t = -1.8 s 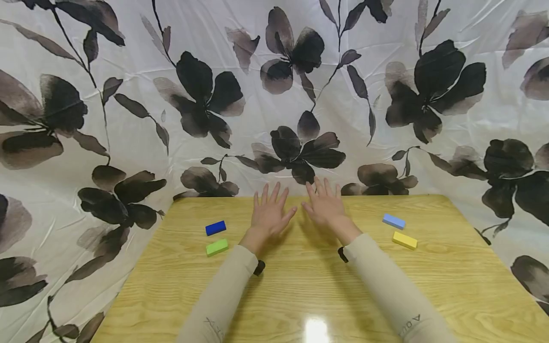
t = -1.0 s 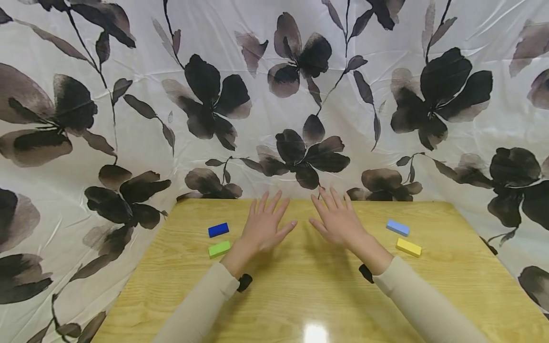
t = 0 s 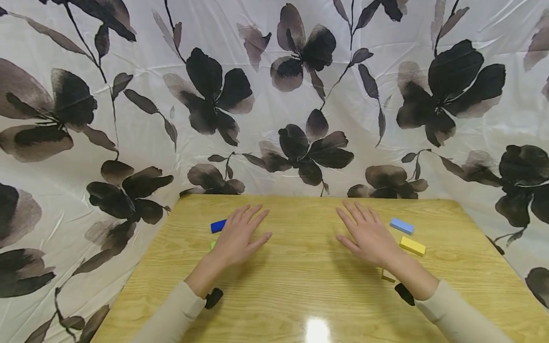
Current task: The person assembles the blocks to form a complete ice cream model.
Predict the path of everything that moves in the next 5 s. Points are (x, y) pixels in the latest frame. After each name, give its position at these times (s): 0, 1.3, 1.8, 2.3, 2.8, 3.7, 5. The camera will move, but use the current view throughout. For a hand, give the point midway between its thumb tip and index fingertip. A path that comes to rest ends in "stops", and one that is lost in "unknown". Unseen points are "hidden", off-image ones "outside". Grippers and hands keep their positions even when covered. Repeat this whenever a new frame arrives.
green block: (214, 245) (214, 245) (214, 245) (214, 245) (214, 245) (224, 244) (229, 243)
natural wood block: (389, 272) (389, 272) (389, 272) (389, 272) (391, 265) (389, 263) (385, 262)
left hand: (262, 221) (224, 236) (215, 239) (211, 242) (210, 245) (212, 246) (218, 245)
right hand: (327, 222) (370, 238) (376, 247) (380, 264) (379, 265) stops

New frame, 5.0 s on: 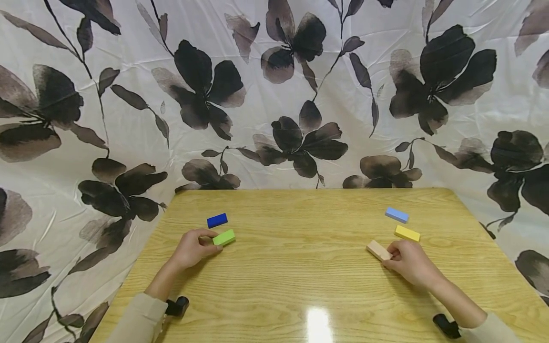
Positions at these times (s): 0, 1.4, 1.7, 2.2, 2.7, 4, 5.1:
green block: (224, 238) (235, 236) (240, 235) (248, 233) (257, 232) (285, 236) (295, 236)
natural wood block: (379, 252) (360, 249) (356, 247) (346, 247) (337, 246) (318, 248) (303, 251)
left hand: (214, 240) (225, 238) (230, 236) (237, 235) (247, 235) (274, 236) (284, 236)
right hand: (373, 258) (356, 254) (351, 253) (342, 252) (334, 251) (316, 253) (300, 259)

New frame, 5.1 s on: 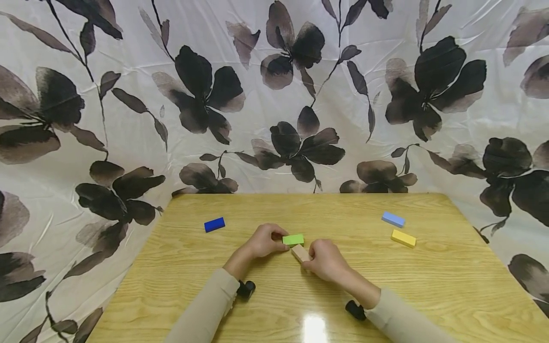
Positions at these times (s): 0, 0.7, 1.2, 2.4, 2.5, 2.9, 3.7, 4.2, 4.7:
left hand: (282, 240) (281, 241) (280, 241) (280, 240) (280, 240) (279, 239) (266, 240) (253, 236) (230, 233)
right hand: (298, 263) (291, 268) (292, 267) (291, 266) (291, 266) (292, 265) (318, 262) (335, 250) (361, 241)

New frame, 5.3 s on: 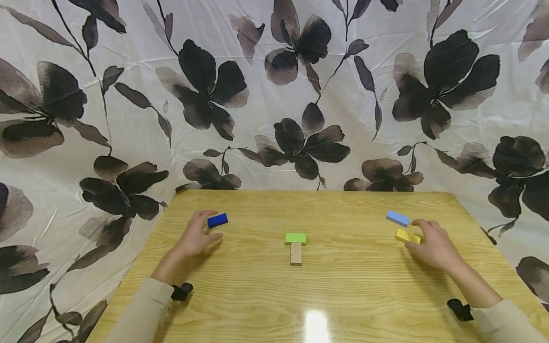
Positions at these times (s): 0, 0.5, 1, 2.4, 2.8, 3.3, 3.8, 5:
yellow block: (408, 237) (408, 237) (408, 238) (408, 238) (407, 238) (409, 238) (408, 240) (390, 238)
right hand: (398, 233) (406, 236) (405, 237) (403, 240) (402, 242) (402, 242) (402, 243) (384, 242)

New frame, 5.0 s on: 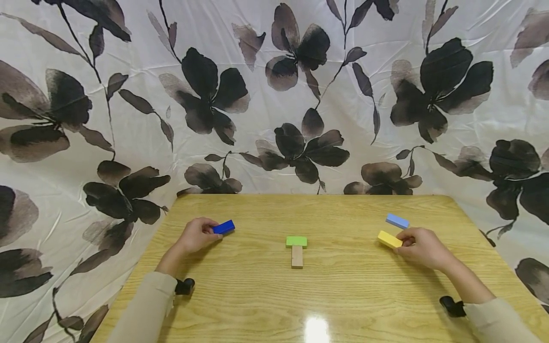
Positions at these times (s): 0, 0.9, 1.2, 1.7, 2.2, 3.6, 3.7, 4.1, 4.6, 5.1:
dark blue block: (224, 228) (235, 227) (238, 226) (244, 227) (250, 225) (267, 223) (269, 222) (274, 221) (279, 220) (283, 219)
yellow block: (390, 240) (361, 233) (353, 231) (345, 231) (337, 232) (317, 233) (316, 232) (312, 232) (308, 232) (305, 232)
left hand: (214, 230) (224, 229) (227, 229) (233, 228) (240, 227) (257, 225) (257, 224) (262, 223) (268, 222) (272, 221)
right hand: (385, 244) (355, 237) (348, 237) (340, 235) (333, 235) (314, 235) (312, 234) (308, 233) (304, 234) (301, 233)

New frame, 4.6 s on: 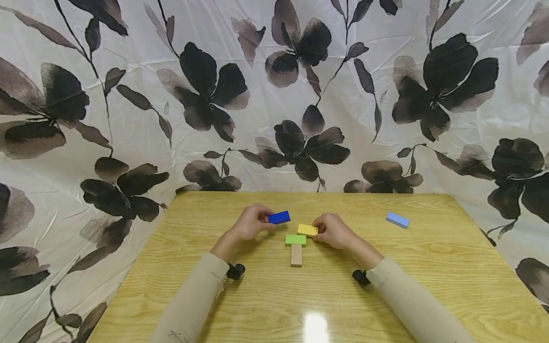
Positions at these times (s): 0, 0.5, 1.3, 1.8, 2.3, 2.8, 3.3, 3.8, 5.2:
dark blue block: (279, 218) (283, 217) (287, 219) (287, 220) (288, 221) (290, 222) stops
yellow block: (308, 231) (305, 231) (301, 230) (298, 231) (296, 231) stops
left hand: (267, 220) (271, 219) (275, 220) (276, 222) (276, 222) (277, 223) (278, 224) (276, 222) (276, 228)

